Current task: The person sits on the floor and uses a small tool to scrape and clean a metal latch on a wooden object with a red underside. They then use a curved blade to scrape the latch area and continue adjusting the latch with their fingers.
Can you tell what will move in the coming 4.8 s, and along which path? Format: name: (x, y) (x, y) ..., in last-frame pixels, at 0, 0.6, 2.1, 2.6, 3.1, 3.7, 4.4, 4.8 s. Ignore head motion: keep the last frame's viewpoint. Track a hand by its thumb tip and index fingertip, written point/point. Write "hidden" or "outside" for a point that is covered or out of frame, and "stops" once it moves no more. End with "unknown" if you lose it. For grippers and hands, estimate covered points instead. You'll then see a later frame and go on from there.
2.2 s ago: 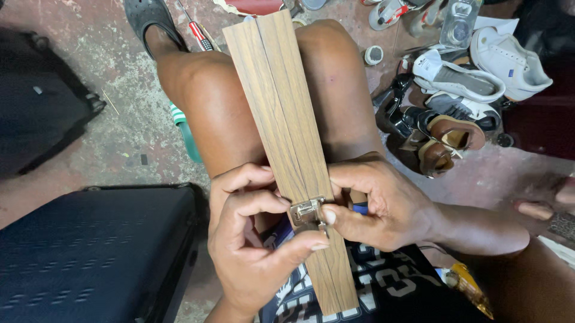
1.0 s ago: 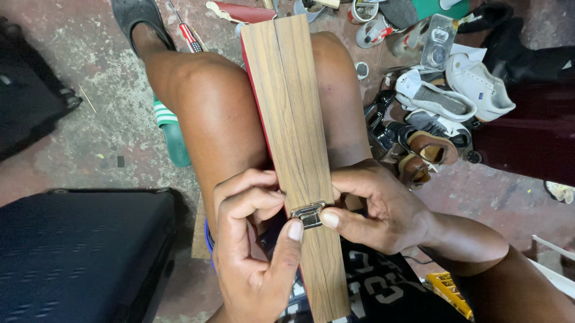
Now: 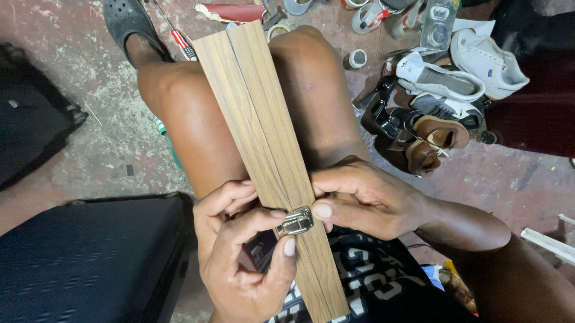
wood-grain box with red panel: (277, 169) (274, 169) (268, 175) (264, 177) (267, 174) (263, 175) (247, 181) (219, 191)
metal latch: (296, 222) (293, 219) (287, 223) (282, 230) (284, 223) (277, 216) (266, 224) (238, 237)
left hand: (292, 234)/(276, 215) (294, 230)/(274, 210) (294, 231)/(269, 216) (288, 231)/(243, 211) (283, 226)/(234, 165) (282, 219)/(232, 163) (273, 223)/(219, 174) (238, 233)/(185, 183)
right hand: (317, 215)/(304, 217) (313, 217)/(315, 218) (305, 212)/(293, 214) (302, 223)/(294, 222) (303, 216)/(300, 215) (298, 223)/(310, 216) (306, 216)/(307, 221) outside/(367, 311)

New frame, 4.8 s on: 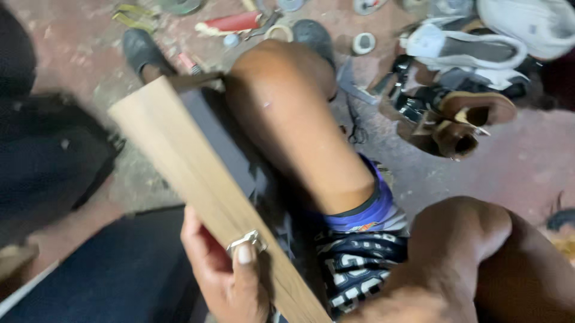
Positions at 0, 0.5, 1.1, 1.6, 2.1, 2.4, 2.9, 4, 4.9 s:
wood-grain box with red panel: (225, 202) (175, 178) (238, 195) (270, 182) (281, 176) (284, 176) (284, 174) (302, 165) (289, 169)
metal latch: (245, 243) (228, 237) (257, 230) (283, 214) (294, 215) (298, 216) (300, 215) (317, 205) (304, 215)
left hand: (239, 242)/(199, 195) (216, 224)/(178, 194) (256, 233)/(215, 196) (284, 217)/(242, 172) (262, 227)/(249, 166) (266, 225)/(251, 166) (290, 237)/(255, 165) (291, 219)/(263, 162) (302, 220)/(293, 204)
right hand: outside/(384, 312) (318, 115)/(315, 116) (354, 140)/(349, 131) (328, 224)/(302, 215) (331, 210)/(306, 206) (344, 210)/(315, 206) (345, 208)/(316, 205) (361, 207)/(334, 201) (353, 214)/(325, 204)

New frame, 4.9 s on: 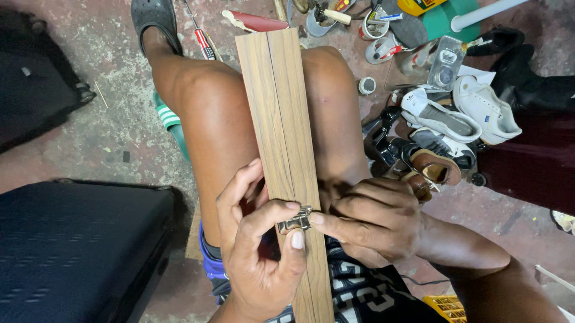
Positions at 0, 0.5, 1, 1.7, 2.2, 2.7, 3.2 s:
left hand: (297, 225)/(290, 207) (270, 227)/(264, 194) (272, 233)/(274, 213) (265, 237)/(265, 207) (275, 232)/(260, 208) (290, 234)/(270, 209) (293, 225)/(276, 205)
right hand: (336, 230)/(317, 214) (334, 222)/(319, 210) (335, 225)/(318, 213) (337, 231)/(319, 217) (333, 226)/(313, 215) (333, 231)/(310, 217) (329, 217)/(303, 219)

